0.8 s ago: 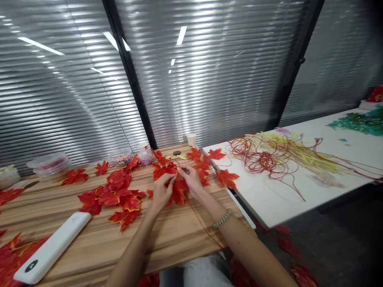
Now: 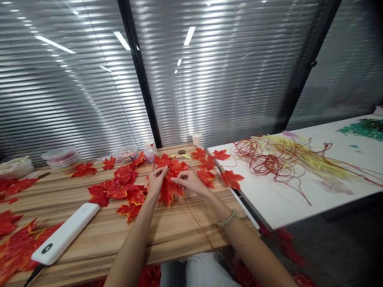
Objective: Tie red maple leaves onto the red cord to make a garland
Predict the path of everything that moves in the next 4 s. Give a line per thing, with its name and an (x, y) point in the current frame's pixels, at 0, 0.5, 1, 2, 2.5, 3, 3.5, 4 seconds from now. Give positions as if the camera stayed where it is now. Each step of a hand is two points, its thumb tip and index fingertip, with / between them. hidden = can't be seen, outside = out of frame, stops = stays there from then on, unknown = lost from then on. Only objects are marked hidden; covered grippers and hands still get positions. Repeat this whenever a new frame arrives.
garland of red maple leaves: (171, 180) (161, 177) (169, 173) (199, 168) stops
single red maple leaf: hidden hidden hidden (132, 156) (160, 166) (158, 173) stops
left hand: (169, 168)/(168, 168) (146, 166)/(148, 168) (158, 167)/(161, 173) (129, 160)/(132, 161) (165, 172)/(164, 171) (169, 177)/(167, 174) stops
right hand: (173, 180)/(177, 185) (171, 206)/(173, 201) (184, 167)/(183, 171) (176, 172)/(175, 175) (174, 174)/(173, 179) (172, 179)/(172, 179) stops

